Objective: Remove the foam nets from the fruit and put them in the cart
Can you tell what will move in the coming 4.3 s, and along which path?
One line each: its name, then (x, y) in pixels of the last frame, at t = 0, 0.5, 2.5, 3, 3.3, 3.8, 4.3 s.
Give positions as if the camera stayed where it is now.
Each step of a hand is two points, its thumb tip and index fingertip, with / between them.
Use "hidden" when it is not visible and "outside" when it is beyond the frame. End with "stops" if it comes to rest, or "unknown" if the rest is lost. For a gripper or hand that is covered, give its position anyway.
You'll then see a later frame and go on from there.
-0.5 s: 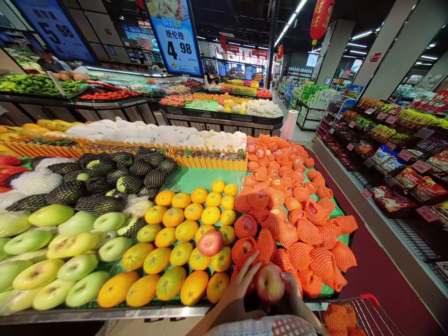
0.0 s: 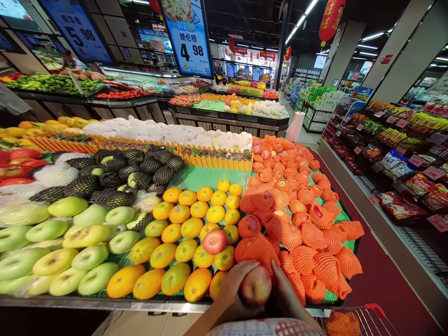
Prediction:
red-yellow apple: (256, 286) (210, 272) hidden (209, 273) stops
red apple: (247, 251) (247, 251) (247, 251) (247, 251) (251, 250) (248, 253) (264, 270)
orange foam net: (247, 253) (247, 253) (247, 253) (247, 253) (252, 251) (251, 253) (275, 269)
left hand: (257, 304)/(255, 265) (215, 277)/(207, 258) unknown

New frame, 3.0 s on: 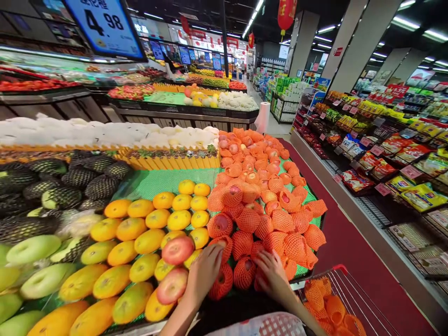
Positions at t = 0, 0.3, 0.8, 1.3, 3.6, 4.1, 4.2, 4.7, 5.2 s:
red apple: (221, 247) (223, 247) (222, 251) (236, 263) hidden hidden hidden (146, 252) (146, 252)
orange foam net: (222, 248) (224, 248) (224, 250) (246, 260) (404, 296) hidden hidden hidden hidden
left hand: (218, 252)/(224, 249) (219, 243)/(221, 245) (219, 258)/(219, 244) (232, 275)/(235, 246) unknown
right hand: (260, 272)/(253, 258) (257, 278)/(250, 264) (257, 276)/(250, 265) (258, 261)/(250, 250) (424, 321)/(428, 330) unknown

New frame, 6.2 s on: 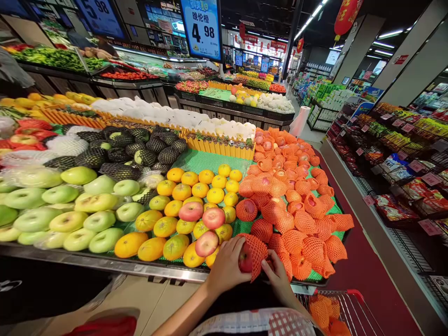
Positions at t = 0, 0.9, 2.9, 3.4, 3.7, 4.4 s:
dark red apple: (246, 259) (248, 246) (244, 234) stops
orange foam net: (256, 255) (296, 238) hidden hidden hidden hidden
dark red apple: (261, 258) (261, 258) (261, 258) (262, 258) (261, 260) (264, 274)
orange foam net: (261, 259) (261, 259) (261, 259) (263, 259) (262, 260) (264, 275)
left hand: (249, 270)/(246, 241) (244, 256)/(253, 234) (243, 237)/(238, 228) (262, 268)/(260, 246) (258, 269)/(259, 245) (258, 280)/(263, 264)
right hand: (262, 260)/(259, 255) (309, 244)/(309, 253) unknown

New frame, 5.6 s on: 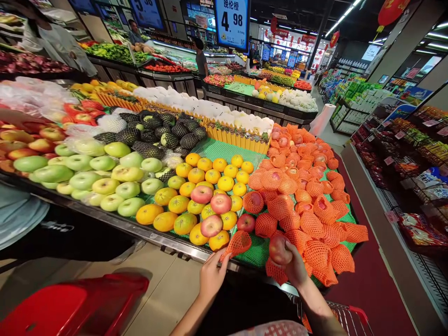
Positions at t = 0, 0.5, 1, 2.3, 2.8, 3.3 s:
dark red apple: (279, 250) (270, 250) (263, 248) (238, 247) stops
orange foam net: (239, 244) (238, 241) (217, 234) (194, 219) (207, 234) (262, 268)
left hand: (227, 253)/(229, 250) (225, 249)/(228, 247) (200, 243)/(203, 240) (177, 226)/(179, 224) (189, 239)/(193, 240) (246, 258)/(250, 258)
right hand: (285, 241)/(277, 242) (276, 243)/(270, 242) (255, 253)/(265, 238) (238, 239)/(240, 239) (236, 247)/(242, 241) (262, 274)/(263, 273)

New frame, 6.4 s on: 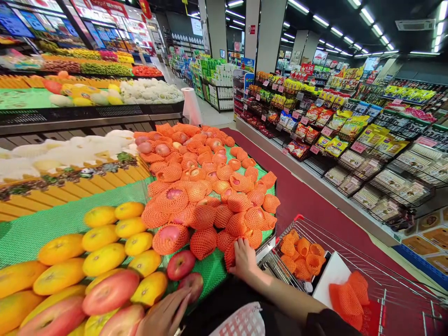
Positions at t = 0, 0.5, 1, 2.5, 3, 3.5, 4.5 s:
red apple: (232, 256) (227, 263) (209, 285) (230, 264) (229, 253) (224, 260) (212, 270)
orange foam net: (232, 256) (227, 263) (209, 285) (168, 276) (169, 276) (169, 277) (143, 290)
left hand: (172, 309)/(189, 298) (190, 305)/(199, 292) (200, 296)/(194, 273) (155, 296)/(149, 298) unknown
right hand: (228, 273)/(232, 248) (232, 261)/(240, 257) (219, 281)/(211, 281) (239, 239)/(217, 278) (226, 266)/(224, 252) (217, 278)/(227, 255) (215, 269)/(216, 266)

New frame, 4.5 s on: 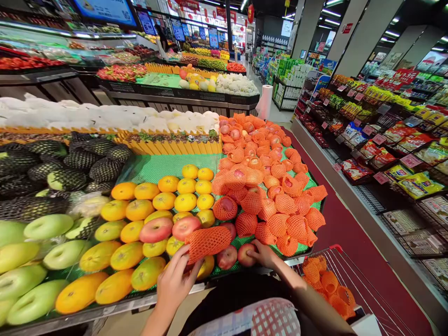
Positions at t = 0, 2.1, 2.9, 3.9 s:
apple in orange foam net: (287, 245) (287, 245) (287, 245) (275, 234)
left hand: (197, 256)/(195, 256) (198, 224)/(197, 219) (161, 251)/(160, 248) (213, 254)/(214, 251)
right hand: (248, 255)/(248, 252) (311, 302)/(320, 284) (273, 232)/(280, 214) (278, 249)/(275, 224)

